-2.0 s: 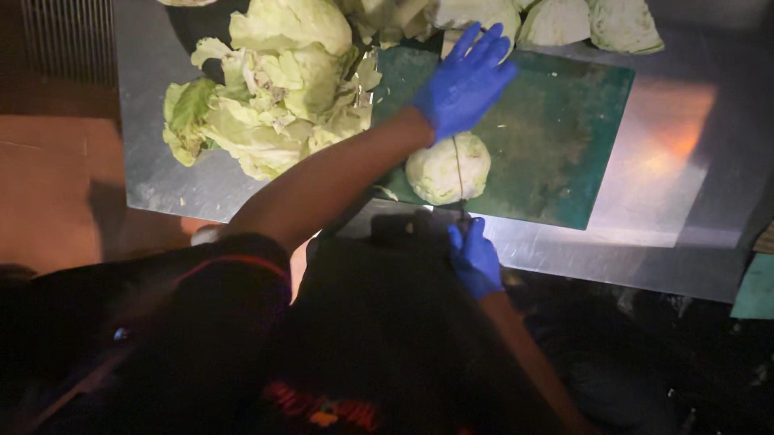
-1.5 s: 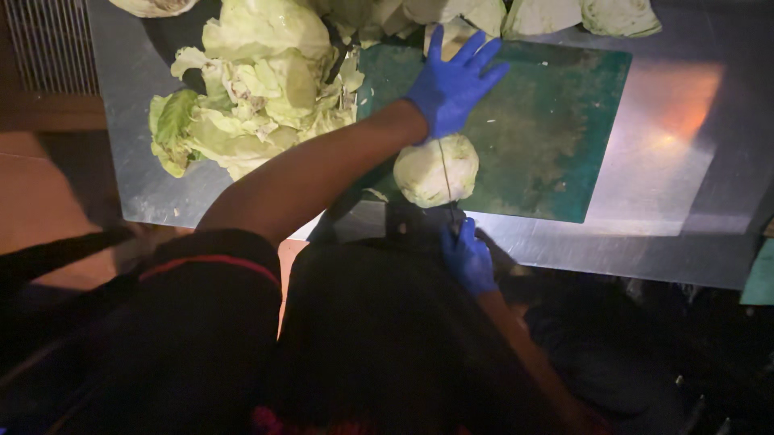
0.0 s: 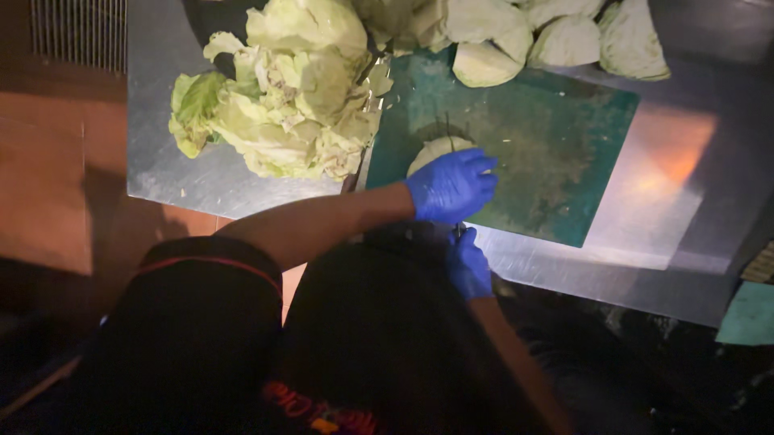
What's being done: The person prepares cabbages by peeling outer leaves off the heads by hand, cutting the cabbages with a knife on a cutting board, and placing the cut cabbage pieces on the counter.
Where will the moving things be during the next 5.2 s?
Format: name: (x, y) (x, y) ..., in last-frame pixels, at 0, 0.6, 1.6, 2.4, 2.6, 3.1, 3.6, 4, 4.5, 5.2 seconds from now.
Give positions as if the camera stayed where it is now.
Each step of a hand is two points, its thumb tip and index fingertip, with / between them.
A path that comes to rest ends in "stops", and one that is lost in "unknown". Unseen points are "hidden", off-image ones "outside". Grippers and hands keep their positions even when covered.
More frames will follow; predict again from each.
large kitchen knife: (455, 187) (453, 192) (452, 172) (437, 180) (441, 186) (446, 163) (447, 203) (454, 210) (470, 222) (481, 184)
peeled cabbage head: (445, 173) (440, 174) (450, 163) (442, 151) (445, 157) (454, 160) hidden hidden hidden hidden
cabbage half: hidden hidden hidden hidden hidden hidden (438, 135) (416, 152) (444, 167) (451, 144)
cabbage half: hidden hidden hidden hidden hidden hidden (519, 118) (528, 139) stops
left hand: (475, 205)/(479, 196) (480, 203)/(487, 175) (488, 197)/(490, 179) (478, 165)/(487, 143) (484, 173)/(487, 151) (491, 178)/(499, 156) (491, 121)/(500, 80) (403, 144)/(385, 109) (427, 173)/(428, 132) (440, 170)/(441, 145)
right hand: (451, 236)/(466, 238) (449, 240)/(469, 237) (447, 216)/(452, 222) (423, 228)/(441, 220) (428, 231)/(442, 229) (435, 209)/(447, 208) (446, 271)/(461, 265) (451, 264)/(463, 265) (459, 264)/(471, 265) (466, 238)/(473, 236)

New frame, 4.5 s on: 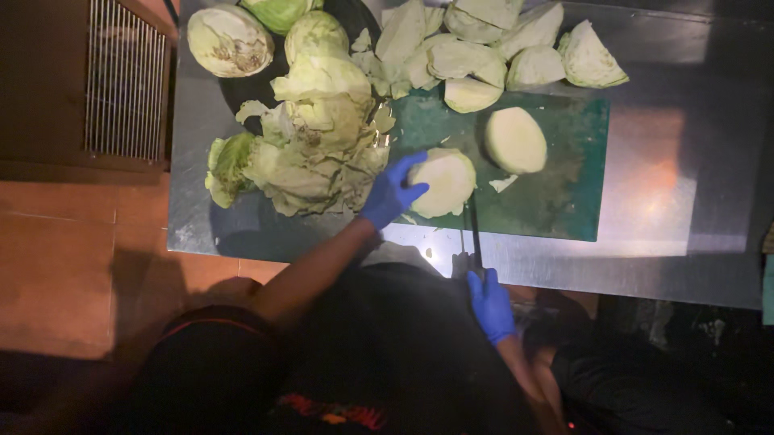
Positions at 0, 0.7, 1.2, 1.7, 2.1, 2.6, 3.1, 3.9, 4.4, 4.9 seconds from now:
large kitchen knife: (475, 236) (476, 194) (457, 184) (454, 188) (455, 192) (449, 211) (435, 186) (478, 249) (475, 243) (487, 233)
cabbage half: (440, 182) (444, 162) (448, 163) (448, 167) (451, 178) (444, 189) (444, 184) hidden hidden hidden
cabbage quarter: hidden hidden hidden hidden hidden hidden hidden (430, 128) (425, 128) outside
left hand: (426, 189)/(422, 154) (437, 187)/(435, 164) (433, 181)/(442, 153) (432, 189)/(442, 158) (432, 200)/(447, 171) (466, 225)/(478, 179) (473, 204)/(485, 186) (425, 131)/(421, 100) (429, 131)/(420, 101) outside
right hand: (471, 276)/(483, 277) (471, 244)/(478, 243) (456, 240)/(473, 233) (456, 242)/(471, 238) (453, 239)/(469, 236) (447, 244)/(462, 234) (438, 230)/(446, 219) (480, 301)/(486, 292) (475, 289)/(482, 287) (476, 280)/(487, 277)

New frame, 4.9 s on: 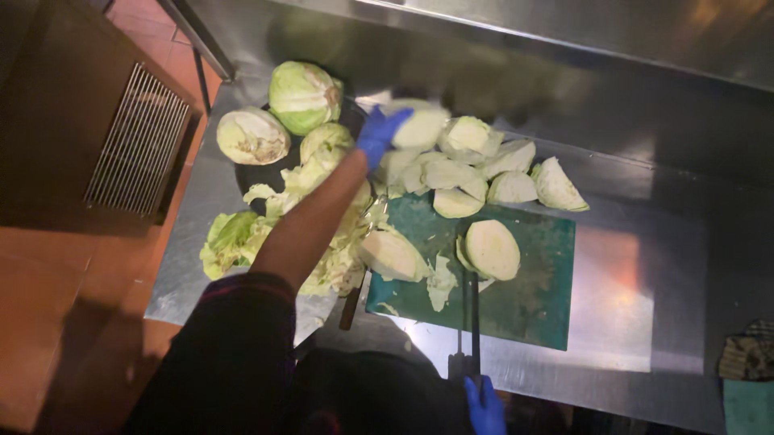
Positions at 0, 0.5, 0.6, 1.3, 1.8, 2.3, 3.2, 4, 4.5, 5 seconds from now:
large kitchen knife: (475, 326) (472, 330) (478, 321) (466, 304) (474, 320) (494, 326) (492, 325) (550, 320) (541, 271) (544, 279)
cabbage quarter: (417, 126) (415, 105) (417, 108) stops
cabbage quarter: (392, 255) (392, 255) (392, 255) (401, 266) (386, 207) (419, 114) (427, 113) stops
loose cabbage leaf scraps: (440, 283) (440, 283) (440, 283) (440, 283) (440, 283) (440, 283) (352, 210) hidden hidden hidden
outer cabbage leaf: (463, 256) (463, 256) (463, 256) (463, 256) (463, 256) (463, 256) (463, 256) (464, 254) (415, 241) (364, 224)
left hand: (412, 107)/(401, 104) (420, 103)/(399, 103) (417, 113)/(397, 106) (396, 288)/(376, 266) (386, 221)/(367, 206) (435, 107)/(398, 84) (362, 225)/(366, 212) (493, 265)/(471, 239) (417, 262)/(405, 234) (485, 251)/(455, 230)
right hand: (465, 375)/(475, 371) (466, 378)/(481, 370) (469, 379)/(485, 372) (461, 351)/(462, 350) (465, 373)/(469, 371) (472, 377)/(477, 371) (474, 377)/(478, 373) (519, 370)/(515, 367) (519, 313)/(515, 315) (518, 325)/(515, 331)

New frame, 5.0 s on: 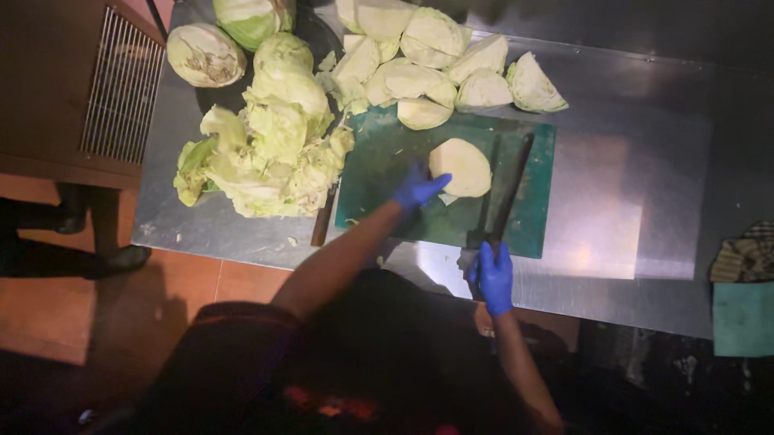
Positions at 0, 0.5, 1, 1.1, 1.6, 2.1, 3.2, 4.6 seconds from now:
large kitchen knife: (512, 196) (479, 216) (423, 207) (418, 209) (415, 217) (414, 205) (410, 232) (454, 228)
cabbage half: (461, 168) (413, 193) (398, 196) (396, 197) (398, 199) (401, 204) (392, 205) hidden
left hand: (452, 172)/(425, 154) (405, 206)/(415, 174) (391, 214)/(397, 192) (388, 205)/(401, 187) (394, 211)/(406, 189) (397, 221)/(408, 197) (419, 216)/(427, 211) (403, 178)/(409, 155)
right hand: (484, 244)/(482, 250) (460, 265)/(459, 271) (424, 266)/(436, 261) (422, 267)/(435, 263) (416, 277)/(429, 273) (410, 256)/(428, 252) (410, 265)/(424, 258) (445, 281)/(452, 280)

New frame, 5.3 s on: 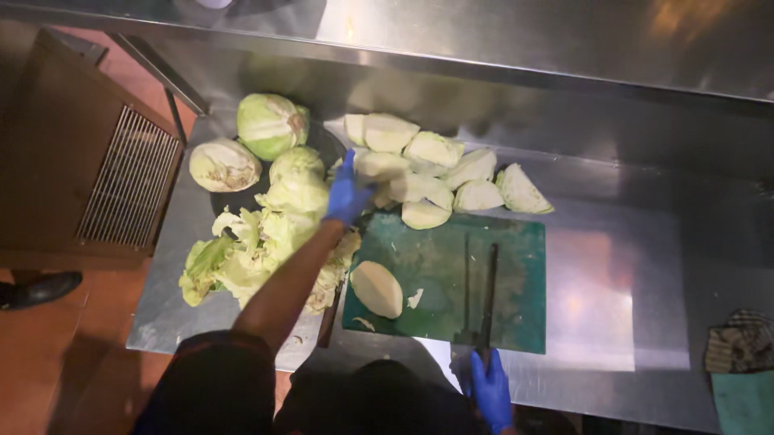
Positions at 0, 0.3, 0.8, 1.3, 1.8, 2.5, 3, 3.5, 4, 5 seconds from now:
large kitchen knife: (489, 302) (480, 316) (456, 299) (394, 282) (361, 286) (499, 287) (492, 277) (440, 292) (444, 286) (434, 281)
cabbage quarter: (382, 167) (382, 145) stops
cabbage quarter: (376, 289) (391, 274) (372, 281) (267, 239) (372, 175) (435, 159) stops
left hand: (376, 187)/(360, 156) (393, 273)/(376, 236) (377, 283)/(371, 257) (264, 243)/(260, 228) (366, 172)/(356, 162) (445, 190)/(429, 161) (345, 225)/(346, 208) (351, 204)/(350, 200) (412, 289)/(423, 281) (301, 213)/(277, 172)
right hand: (474, 355)/(477, 353) (482, 348)/(486, 342) (437, 345)/(453, 345) (388, 331)/(405, 328) (364, 337)/(380, 337) (487, 341)/(502, 345) (482, 330)/(496, 335) (426, 345)/(438, 347) (428, 340)/(439, 342) (425, 332)/(438, 334)

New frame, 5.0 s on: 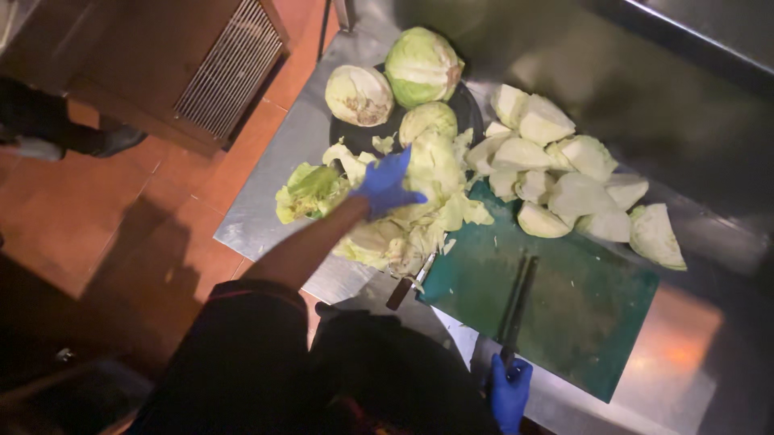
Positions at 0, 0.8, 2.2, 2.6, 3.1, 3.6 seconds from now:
large kitchen knife: (520, 312) (516, 308) (543, 302) (552, 290) (580, 307) (489, 289)
small pale cabbage head: (429, 163) (434, 183) (448, 202) (508, 255) (501, 248) (468, 265)
left hand: (420, 198)/(409, 148) (425, 211)/(411, 203) (443, 199)/(443, 181) (509, 260)/(500, 241) (501, 263)/(512, 227) (485, 270)/(485, 260)
right hand: (496, 359)/(507, 365) (494, 355)/(504, 360) (543, 338)/(553, 349) (535, 327)/(535, 337) (526, 341)/(538, 351) (472, 339)/(483, 336)

